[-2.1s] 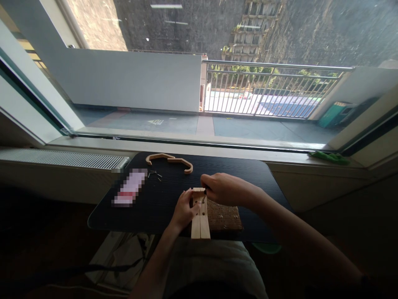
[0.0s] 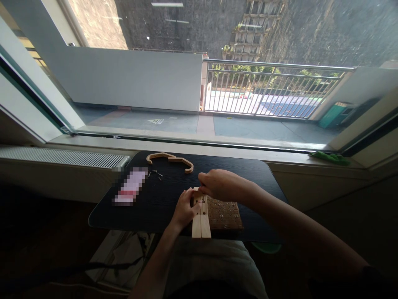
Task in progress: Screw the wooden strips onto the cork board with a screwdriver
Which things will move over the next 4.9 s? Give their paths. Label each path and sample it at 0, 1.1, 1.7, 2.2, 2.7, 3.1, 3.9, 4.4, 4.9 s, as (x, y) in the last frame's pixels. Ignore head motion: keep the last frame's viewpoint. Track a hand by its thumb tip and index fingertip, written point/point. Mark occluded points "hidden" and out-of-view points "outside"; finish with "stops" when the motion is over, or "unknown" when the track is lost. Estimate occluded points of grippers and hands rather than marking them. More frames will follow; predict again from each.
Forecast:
right hand: (201, 189)/(205, 187) (200, 188)/(203, 189) (202, 189)/(203, 188) (196, 187)/(199, 184) (196, 189)/(193, 188) (199, 191)/(191, 189) (203, 191)/(200, 189) (201, 194)/(206, 194) (204, 191)/(202, 191)

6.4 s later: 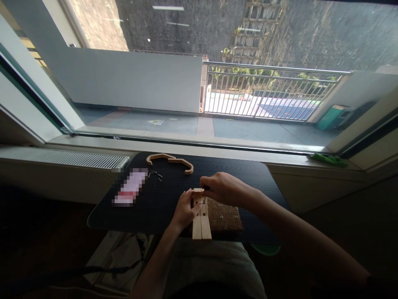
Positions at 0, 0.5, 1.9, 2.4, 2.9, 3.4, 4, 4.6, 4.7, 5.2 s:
left hand: (199, 202)/(199, 193) (199, 202)/(199, 193) (199, 202)/(199, 193) (199, 202)/(200, 194) (199, 202)/(200, 194) (200, 202)/(200, 194) (199, 202)/(200, 194) (156, 183)/(159, 186) (160, 185)/(164, 187) (196, 201)/(193, 187)
right hand: (202, 193)/(205, 192) (201, 191)/(206, 190) (203, 192)/(205, 191) (206, 190)/(198, 188) (202, 193)/(205, 193) (195, 191)/(212, 193) (201, 192)/(199, 192) (201, 191)/(201, 193) (201, 191)/(200, 193) (201, 187)/(200, 189)

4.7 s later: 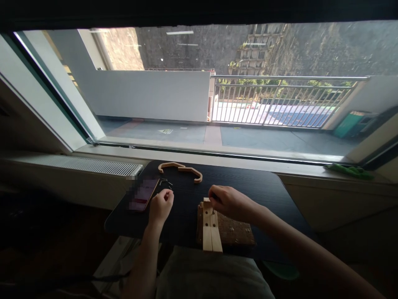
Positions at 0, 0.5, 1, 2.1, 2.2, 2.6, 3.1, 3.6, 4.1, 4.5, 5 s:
left hand: (171, 193)/(174, 195) (205, 211)/(202, 197) (207, 213)/(207, 202) stops
right hand: (211, 200)/(211, 203) (211, 197)/(210, 198) (215, 194)/(206, 189) (215, 199)/(215, 201) (217, 199)/(214, 201) (214, 198)/(214, 199) (212, 196)/(217, 197) (210, 196)/(219, 201) (212, 199)/(213, 201) stops

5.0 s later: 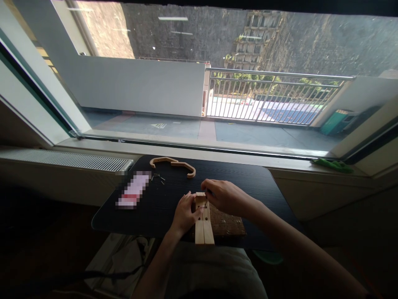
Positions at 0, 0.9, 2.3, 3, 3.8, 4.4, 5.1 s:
right hand: (206, 193)/(204, 194) (202, 195)/(209, 194) (209, 191)/(212, 196) (205, 197)/(206, 198) (207, 196)/(207, 194) stops

